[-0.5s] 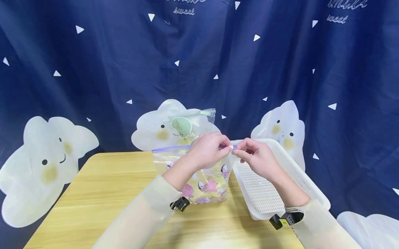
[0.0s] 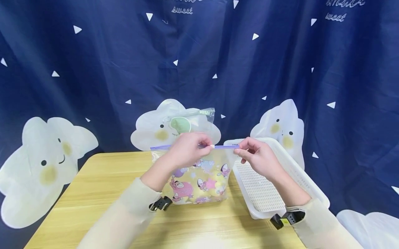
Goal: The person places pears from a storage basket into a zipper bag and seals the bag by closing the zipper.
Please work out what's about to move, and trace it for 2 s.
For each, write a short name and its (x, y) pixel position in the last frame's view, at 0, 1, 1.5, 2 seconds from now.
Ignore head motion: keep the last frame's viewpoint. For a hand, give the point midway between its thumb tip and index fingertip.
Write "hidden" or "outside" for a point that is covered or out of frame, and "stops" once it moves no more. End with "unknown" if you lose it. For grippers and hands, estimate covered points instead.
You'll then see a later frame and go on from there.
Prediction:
clear zipper bag with pink cartoon print and purple zipper: (197, 175) (195, 174) (195, 172) (194, 155)
left hand: (209, 150) (152, 153) (152, 150) (159, 130)
right hand: (236, 153) (236, 151) (233, 147) (224, 131)

